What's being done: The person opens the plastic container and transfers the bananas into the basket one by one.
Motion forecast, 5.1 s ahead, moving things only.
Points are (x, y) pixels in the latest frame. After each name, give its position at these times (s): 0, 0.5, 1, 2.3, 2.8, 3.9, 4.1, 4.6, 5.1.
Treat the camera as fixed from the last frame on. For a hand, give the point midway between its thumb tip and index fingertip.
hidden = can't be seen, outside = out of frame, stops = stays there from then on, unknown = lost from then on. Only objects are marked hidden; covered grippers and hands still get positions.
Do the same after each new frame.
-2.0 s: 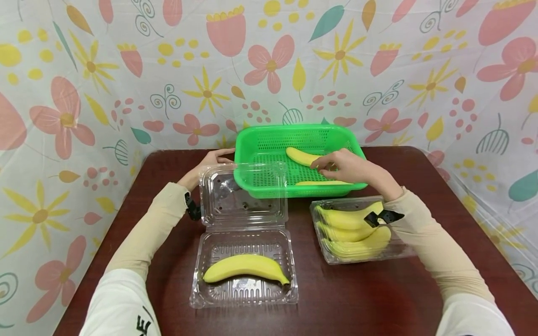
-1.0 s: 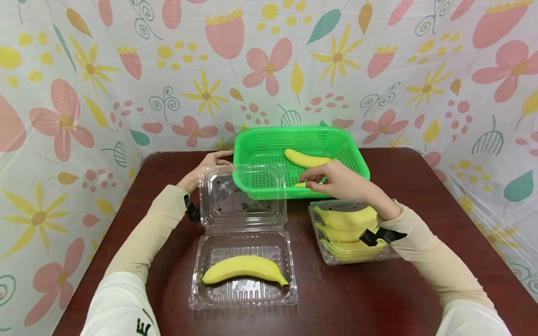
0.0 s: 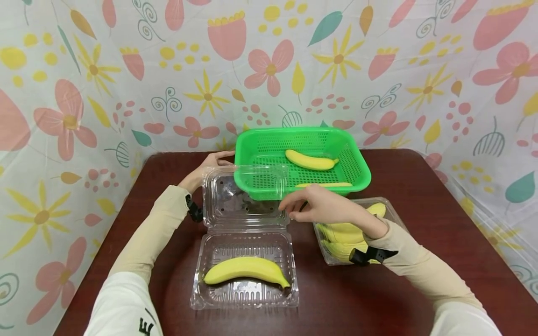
yellow banana: (247, 268) (247, 268) (247, 268) (248, 270) (249, 270) (249, 259) (249, 257) (252, 252) (257, 248)
right hand: (293, 214) (277, 246) (267, 264) (268, 276) (269, 276) (268, 262) (270, 261) (272, 256) (275, 252)

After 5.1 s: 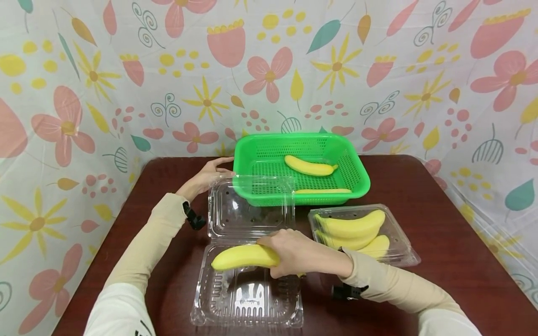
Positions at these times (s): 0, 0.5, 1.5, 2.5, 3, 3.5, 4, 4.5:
yellow banana: (254, 256) (258, 250) (264, 241) (273, 226) (278, 218) (283, 211) (291, 197) (298, 186)
right hand: (273, 259) (276, 253) (282, 244) (290, 229) (293, 222) (300, 214) (306, 202) (312, 193)

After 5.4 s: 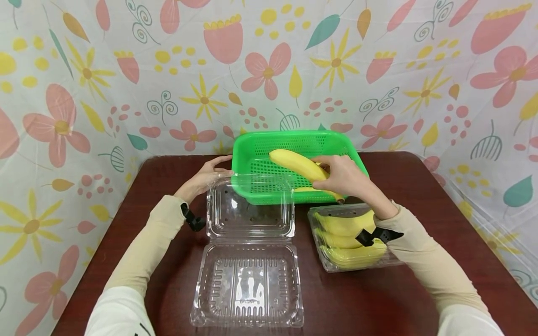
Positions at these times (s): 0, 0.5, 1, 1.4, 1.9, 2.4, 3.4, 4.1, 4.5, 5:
yellow banana: (306, 167) (308, 165) (308, 165) (306, 171) (304, 178) stops
right hand: (320, 173) (322, 169) (323, 169) (323, 173) (320, 180) (323, 180) (338, 179) (344, 190) (352, 202) (357, 214)

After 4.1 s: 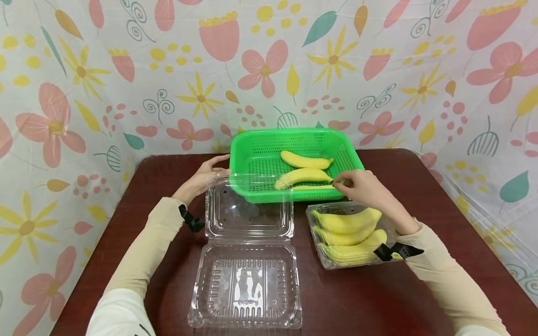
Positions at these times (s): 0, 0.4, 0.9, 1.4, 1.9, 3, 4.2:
left hand: (239, 163) (239, 163) (238, 163) (238, 163) (239, 163) (225, 170) (275, 236)
right hand: (342, 187) (350, 199) (356, 211) (363, 219) (373, 229) (389, 241) (407, 253)

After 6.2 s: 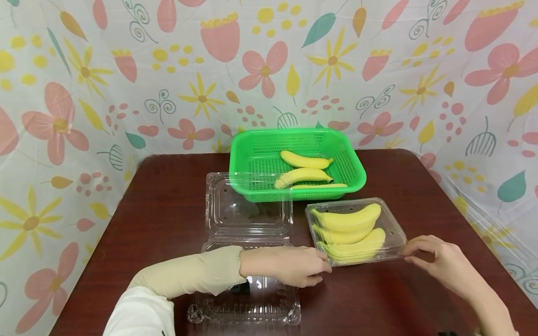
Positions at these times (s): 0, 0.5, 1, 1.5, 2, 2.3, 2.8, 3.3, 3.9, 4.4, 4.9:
left hand: (334, 276) (333, 270) (332, 267) (332, 266) (329, 265) (331, 265) (331, 264) (332, 245) (336, 227) (337, 211) (334, 194)
right hand: (414, 259) (416, 254) (417, 253) (416, 255) (415, 256) (414, 257) (420, 252) (424, 232) (423, 211) (423, 193) unknown

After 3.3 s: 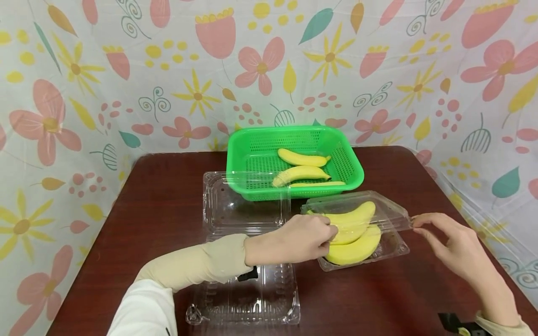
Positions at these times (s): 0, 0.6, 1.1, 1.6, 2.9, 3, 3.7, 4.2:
left hand: (331, 244) (335, 225) (336, 210) (333, 193) (326, 169) (326, 168) (319, 161) (318, 162)
right hand: (422, 229) (421, 208) (421, 190) unknown

